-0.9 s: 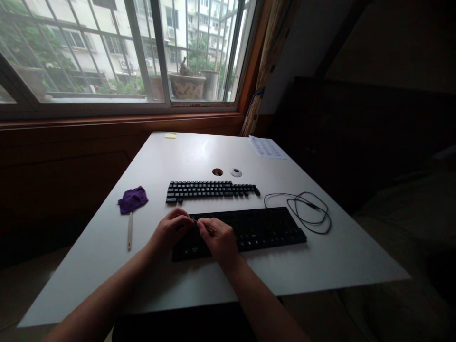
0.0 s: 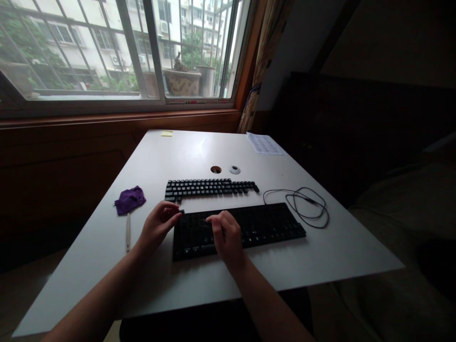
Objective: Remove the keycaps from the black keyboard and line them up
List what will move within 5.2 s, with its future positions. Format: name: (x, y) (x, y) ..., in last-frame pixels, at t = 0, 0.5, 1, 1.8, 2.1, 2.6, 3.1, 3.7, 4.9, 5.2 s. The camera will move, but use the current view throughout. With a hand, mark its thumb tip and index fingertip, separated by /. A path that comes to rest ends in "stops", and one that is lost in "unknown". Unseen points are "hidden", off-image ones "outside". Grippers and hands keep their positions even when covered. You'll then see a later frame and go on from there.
wire keycap puller: (212, 220) (205, 222) (197, 219) (192, 204) (191, 204) hidden hidden hidden hidden hidden
black keycap: (182, 212) (187, 216) (184, 216) (185, 202) stops
left hand: (181, 216)/(177, 210) (183, 220)/(180, 214) (178, 215)/(178, 212) (161, 204)/(165, 208) (161, 204)/(165, 208) (161, 205)/(166, 209) (163, 205)/(167, 210) (166, 206)/(169, 210) (179, 210)/(179, 200) (178, 210)/(179, 200)
right hand: (215, 221)/(207, 224) (203, 221)/(195, 217) (189, 220)/(185, 214) (187, 205)/(188, 201) (187, 205)/(187, 200) (188, 208)/(184, 205) (189, 207)/(183, 201) stops

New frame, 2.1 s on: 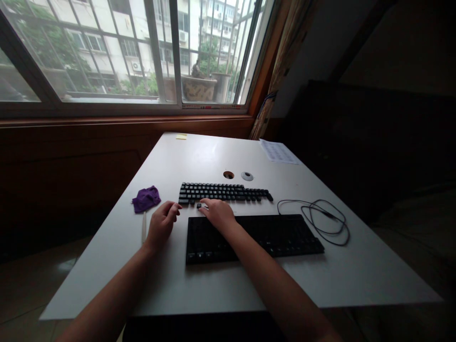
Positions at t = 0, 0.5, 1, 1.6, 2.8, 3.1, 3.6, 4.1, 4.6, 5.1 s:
wire keycap puller: (204, 208) hidden hidden hidden hidden hidden hidden hidden (224, 203) (228, 228)
left hand: (178, 206)/(181, 210) (178, 206)/(181, 211) (179, 207)/(182, 212) (182, 208)/(184, 212) (193, 213)/(193, 203) (192, 213)/(193, 203) (193, 213)/(193, 202) (192, 214)/(192, 203) (191, 218)/(191, 216) (191, 221)/(192, 220)
right hand: (201, 209)/(201, 203) (202, 211)/(198, 208) (202, 211)/(197, 204) (203, 210)/(197, 203) (203, 211)/(197, 203) (202, 211)/(197, 202) (202, 210)/(197, 201) (203, 210)/(197, 201) (221, 196)/(215, 212) (226, 220)/(230, 240)

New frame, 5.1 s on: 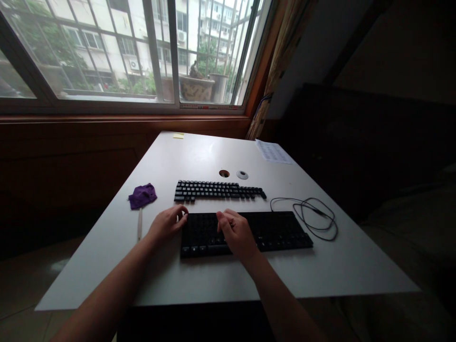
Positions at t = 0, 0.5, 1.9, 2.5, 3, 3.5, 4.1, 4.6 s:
black keycap: hidden hidden hidden (209, 235) (204, 233) (203, 228) (204, 225) (196, 216)
left hand: (186, 217)/(187, 215) (186, 217)/(187, 215) (201, 239)/(211, 236) (201, 239)/(208, 236) (199, 236)/(202, 237) (199, 233)/(205, 227) (199, 232)/(207, 229) (194, 222)/(191, 213)
right hand: (219, 214)/(223, 233) (212, 224)/(223, 237) (214, 214)/(215, 230) (218, 208)/(216, 224) (219, 208)/(214, 224) (222, 208)/(215, 221) (223, 208)/(216, 219) (233, 206)/(224, 217)

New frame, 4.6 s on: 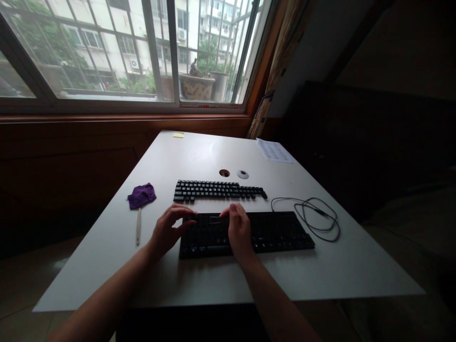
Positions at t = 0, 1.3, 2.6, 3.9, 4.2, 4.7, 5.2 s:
wire keycap puller: (224, 219) (209, 205) (205, 206) (204, 206) (205, 205) (226, 215) (227, 227)
black keycap: (195, 217) (200, 202) (198, 201) stops
left hand: (193, 223)/(190, 214) (183, 211)/(185, 211) (184, 212)/(186, 212) (184, 212)/(187, 212) (184, 212)/(187, 212) (185, 216)/(187, 218) (186, 218)/(188, 219)
right hand: (233, 207)/(224, 218) (203, 205)/(203, 203) (202, 207)/(197, 200) (202, 207)/(196, 199) (203, 205)/(197, 197) (221, 210)/(221, 223) (221, 222)/(227, 239)

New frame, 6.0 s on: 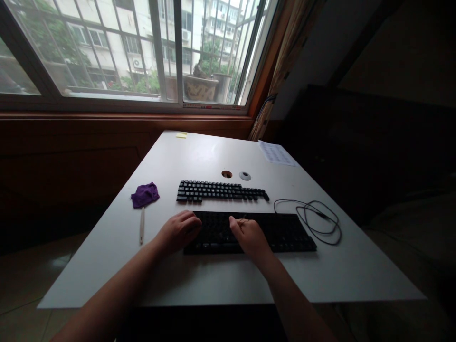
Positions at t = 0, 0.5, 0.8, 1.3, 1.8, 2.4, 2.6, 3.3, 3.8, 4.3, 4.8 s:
wire keycap puller: (235, 224) (239, 218) (246, 226) (247, 229) (245, 227) (213, 225) (212, 226) (213, 225) (214, 217) (213, 201) (213, 200)
black keycap: hidden hidden hidden hidden (200, 215) (198, 220) (197, 220) (201, 217) (202, 213) (208, 200) (207, 201)
left hand: (197, 228)/(201, 228) (206, 238)/(210, 233) (215, 244)/(221, 239) (214, 246)/(217, 244) (196, 214)/(197, 212) (197, 215)/(195, 221) (197, 214)/(195, 223) (199, 217)/(202, 219) (194, 211)/(199, 214) (177, 201)/(178, 202) (179, 202)/(179, 203)
right hand: (231, 218)/(241, 236) (234, 212)/(242, 232) (247, 217)/(253, 236) (248, 223)/(254, 239) (241, 222)/(234, 218) (204, 224)/(200, 220) (201, 227)/(199, 220) (203, 224)/(203, 218) (207, 215)/(205, 212) (208, 202)/(209, 199) (210, 201)/(208, 198)

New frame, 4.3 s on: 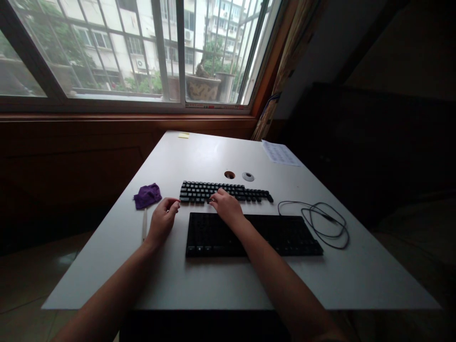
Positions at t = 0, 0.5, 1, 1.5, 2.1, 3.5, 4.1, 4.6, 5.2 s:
wire keycap puller: (216, 202) (216, 201) (213, 206) (213, 206) (213, 205) (247, 224) (239, 231) (248, 227) (247, 227)
left hand: (179, 203)/(180, 203) (181, 204)/(182, 204) (180, 204)/(181, 204) (180, 204)/(182, 204) (180, 205)/(182, 205) (181, 208)/(183, 208) (183, 210)/(186, 209) (184, 211)/(187, 210) (197, 223)/(201, 224)
right hand: (211, 203)/(211, 201) (212, 202)/(211, 199) (211, 205)/(206, 201) (211, 205)/(206, 201) (211, 205)/(206, 197) (241, 221)/(239, 232) (234, 228)/(236, 240) (245, 219)/(243, 229) (245, 219)/(243, 230)

